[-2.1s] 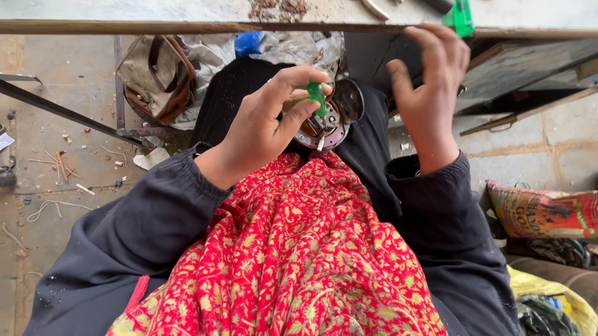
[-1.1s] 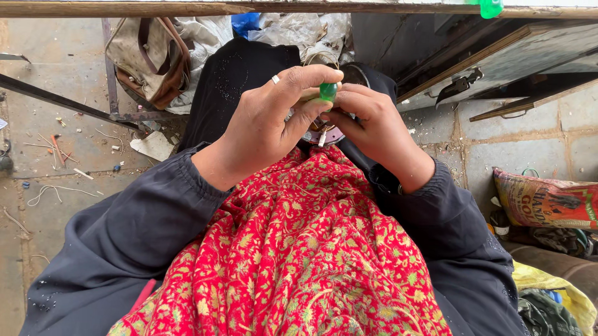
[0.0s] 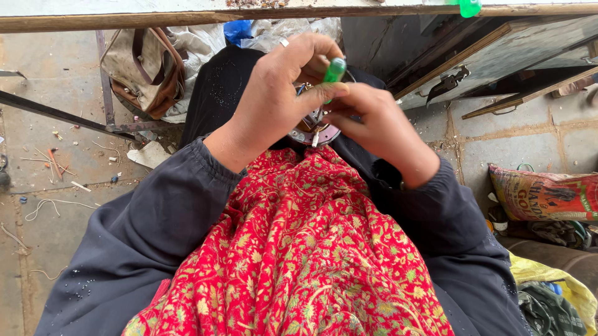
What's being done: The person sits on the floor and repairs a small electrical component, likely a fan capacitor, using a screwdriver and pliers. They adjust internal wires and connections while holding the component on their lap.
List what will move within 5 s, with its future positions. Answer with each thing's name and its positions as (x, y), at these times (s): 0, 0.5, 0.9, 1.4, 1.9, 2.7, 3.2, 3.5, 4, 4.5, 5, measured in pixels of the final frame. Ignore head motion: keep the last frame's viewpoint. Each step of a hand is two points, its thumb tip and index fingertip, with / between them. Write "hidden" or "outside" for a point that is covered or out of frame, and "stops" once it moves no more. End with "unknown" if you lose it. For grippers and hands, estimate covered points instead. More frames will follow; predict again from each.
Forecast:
green-handled screwdriver: (332, 79) (333, 82) (362, 80) (398, 61) hidden hidden hidden hidden hidden hidden hidden
round metal electrical component with wires: (316, 123) (318, 117) (318, 117) (322, 116) (333, 131) (330, 128) (342, 141) stops
silver metal pliers: outside outside outside outside outside (416, 2) (377, 174) (384, 167) (375, 168) (377, 163) (376, 158)
left hand: (343, 89)/(336, 58) (339, 92)/(341, 67) (320, 93)/(329, 66) (311, 107)/(300, 105) (317, 133)/(305, 132) (315, 127)/(310, 123) (310, 147)/(307, 146) (310, 153)/(309, 152) (321, 151)/(316, 148) stops
right hand: (326, 112)/(323, 89) (361, 99)/(352, 70) (363, 91)/(363, 51) (394, 73)/(399, 39) (365, 9)/(364, 11) outside (372, 204)/(355, 192) (378, 186)/(346, 190) (376, 202)/(344, 190) (379, 188)/(344, 187) (417, 162)/(344, 182)

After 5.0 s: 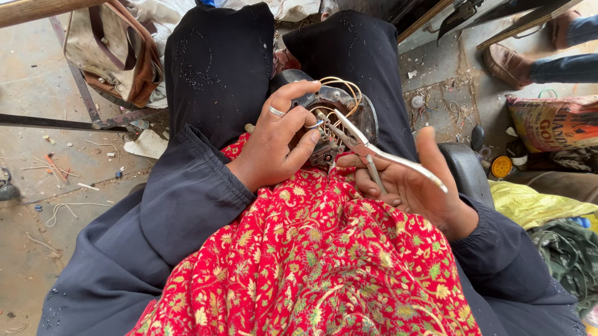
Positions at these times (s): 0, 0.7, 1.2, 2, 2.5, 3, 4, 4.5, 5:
round metal electrical component with wires: (336, 121) (339, 125) (341, 124) (346, 124) (349, 125) (339, 120) (346, 112) stops
silver metal pliers: (371, 152) (370, 162) (371, 163) (359, 151) (369, 159) (396, 173) (385, 162) (383, 141) (375, 147)
left hand: (315, 133)/(309, 129) (324, 141)/(317, 131) (323, 138)/(314, 134) (326, 130)/(317, 128) (327, 133)/(320, 133) (318, 128)/(311, 129) (347, 148)/(328, 109) (343, 146)/(322, 119) (346, 149)/(328, 107)
right hand: (426, 133)/(343, 163) (392, 160)/(342, 161) (395, 154)/(335, 176) (358, 180)/(363, 166) (368, 191)/(364, 188) (398, 203)/(386, 198) (381, 181)/(353, 164) (388, 141)/(352, 152) (388, 149)/(343, 154)

